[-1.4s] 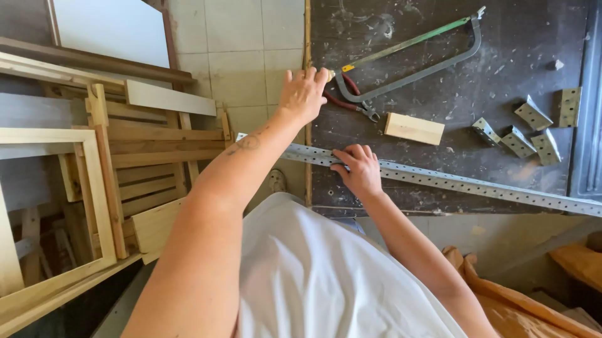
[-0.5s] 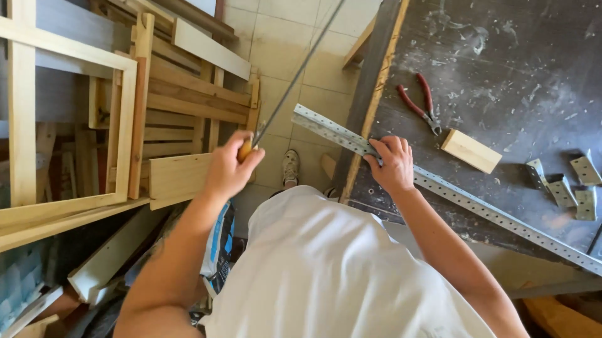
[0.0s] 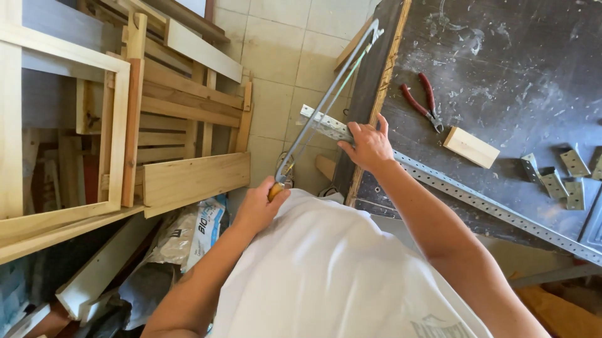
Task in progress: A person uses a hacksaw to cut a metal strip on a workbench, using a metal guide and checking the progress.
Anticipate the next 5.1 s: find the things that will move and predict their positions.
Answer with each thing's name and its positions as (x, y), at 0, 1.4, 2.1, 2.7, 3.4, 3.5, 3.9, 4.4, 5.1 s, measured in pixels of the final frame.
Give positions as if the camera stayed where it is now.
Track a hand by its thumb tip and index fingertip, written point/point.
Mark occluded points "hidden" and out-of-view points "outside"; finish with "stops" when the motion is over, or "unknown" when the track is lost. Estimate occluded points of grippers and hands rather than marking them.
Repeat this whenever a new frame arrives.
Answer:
hacksaw with yellow handle: (325, 101) (342, 109) (328, 113) (336, 107) (331, 112) (338, 101) stops
long perforated metal angle strip: (447, 186) (444, 183) (397, 154) stops
left hand: (290, 193)/(278, 191) (317, 184)/(306, 180) (315, 182)/(303, 190) (315, 179)/(301, 187) (315, 190)/(299, 198) (318, 168)/(302, 174) (320, 166)/(304, 172) (319, 189)/(312, 185) (322, 174)/(305, 182)

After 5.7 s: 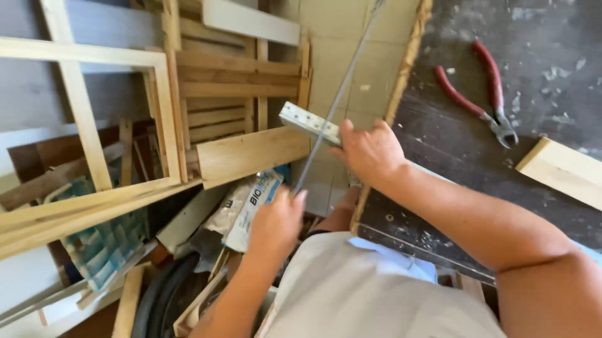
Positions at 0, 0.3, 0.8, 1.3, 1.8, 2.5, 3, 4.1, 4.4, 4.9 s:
hacksaw with yellow handle: (337, 100) (344, 83) (331, 101) (336, 96) (332, 103) (332, 97) (312, 139) (334, 104) (326, 113) (331, 101)
left hand: (305, 196)/(289, 206) (307, 175)/(292, 181) (296, 201)/(282, 202) (302, 192)/(290, 198) (296, 200)/(280, 211) (295, 204)/(284, 213) (281, 251)/(273, 249) (290, 209)/(275, 213) (284, 225)/(283, 214) (295, 192)/(280, 196)
right hand: (333, 150)/(349, 135) (335, 148)/(348, 126) (337, 144)/(350, 121) (334, 150)/(348, 128) (334, 147)/(349, 129) (333, 150)/(345, 127) (331, 152)/(351, 131) (331, 150)/(347, 129) (333, 150)/(349, 132) (335, 144)/(349, 125)

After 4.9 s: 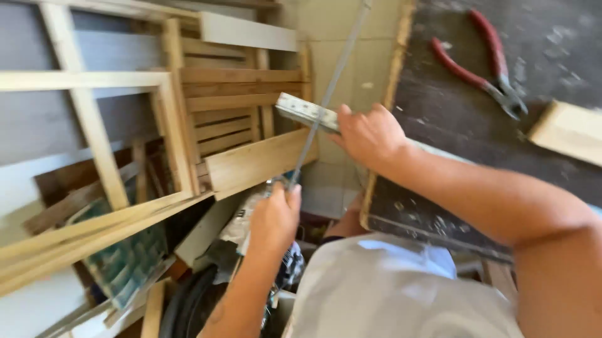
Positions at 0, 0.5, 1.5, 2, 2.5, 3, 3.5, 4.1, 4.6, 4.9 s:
hacksaw with yellow handle: (327, 96) (320, 98) (333, 95) (346, 109) (346, 106) (357, 93) (351, 101) (354, 83) (338, 125) (344, 117)
long perforated metal angle strip: (429, 150) (429, 145) (514, 201) (529, 200) (507, 183) (506, 184) (512, 186) (507, 183) (509, 185) (512, 185)
left hand: (298, 188)/(284, 194) (295, 195)/(283, 206) (313, 196)/(302, 192) (323, 203)/(312, 200) (323, 199)/(307, 205) (336, 186)/(321, 199) (328, 199)/(312, 209) (326, 182)/(313, 182) (307, 226)/(296, 224) (312, 224)/(301, 223)
right hand: (335, 137)/(347, 118) (330, 133)/(343, 110) (360, 140)/(371, 100) (363, 141)/(371, 107) (357, 137)/(366, 122) (365, 135)/(367, 125) (363, 140)/(370, 124) (362, 132)/(370, 115) (362, 138)/(368, 121) (363, 135)/(369, 121)

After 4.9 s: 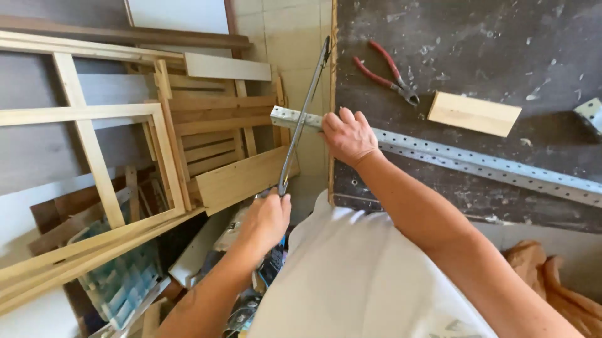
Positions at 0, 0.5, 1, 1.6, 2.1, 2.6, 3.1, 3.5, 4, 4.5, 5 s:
hacksaw with yellow handle: (304, 115) (311, 80) (305, 107) (314, 76) (304, 107) (313, 82) (311, 85) (309, 101) (303, 109) (309, 79) (306, 101)
left hand: (287, 196)/(280, 202) (298, 153)/(293, 164) (289, 189)/(282, 191) (302, 152)/(295, 161) (288, 187)/(280, 190) (298, 152)/(294, 164) (296, 159)/(291, 167) (294, 178)/(289, 181) (290, 187)/(283, 188) (298, 154)/(296, 162) (290, 178)/(284, 181)

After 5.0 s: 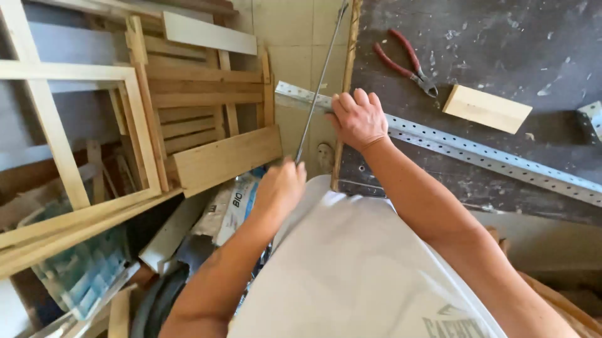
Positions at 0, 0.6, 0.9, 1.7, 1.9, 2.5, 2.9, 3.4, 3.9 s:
hacksaw with yellow handle: (320, 84) (328, 71) (315, 100) (321, 89) (317, 91) (323, 84) (321, 94) (316, 92) (322, 69)
left hand: (302, 166)/(291, 170) (308, 141)/(301, 152) (296, 180)/(288, 184) (301, 159)/(289, 167) (300, 162)/(288, 174) (317, 148)/(301, 160) (307, 157)/(287, 168) (305, 162)/(294, 175) (304, 137)/(302, 148)

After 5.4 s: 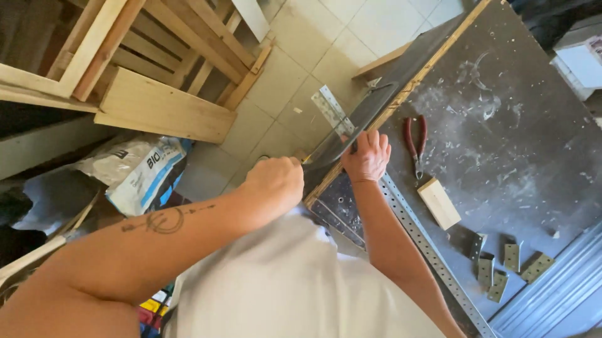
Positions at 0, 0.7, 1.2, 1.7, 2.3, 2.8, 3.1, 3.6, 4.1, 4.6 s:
hacksaw with yellow handle: (346, 131) (354, 130) (362, 124) (377, 114) (372, 115) (376, 114) (398, 84) (527, 104) (512, 142) (497, 134)
long perforated metal angle strip: (414, 225) (407, 222) (409, 217) (414, 221) (411, 224) (415, 223) (414, 219) (425, 235) (415, 223) (414, 212)
left hand: (291, 172)/(285, 181) (306, 155)/(299, 169) (310, 156)/(296, 168) (321, 150)/(305, 163) (325, 148)/(312, 156) (330, 146)/(314, 149) (348, 120)/(331, 122) (414, 118)/(405, 107) (412, 141)/(418, 125) (328, 117)/(320, 94)
right hand: (350, 141)/(358, 142) (346, 142)/(357, 140) (343, 138)/(356, 136) (345, 138)/(356, 134) (344, 139)/(355, 133) (346, 140)/(357, 136) (344, 139)/(355, 134) (349, 142)/(353, 144) (344, 139)/(349, 140) (344, 138)/(356, 124)

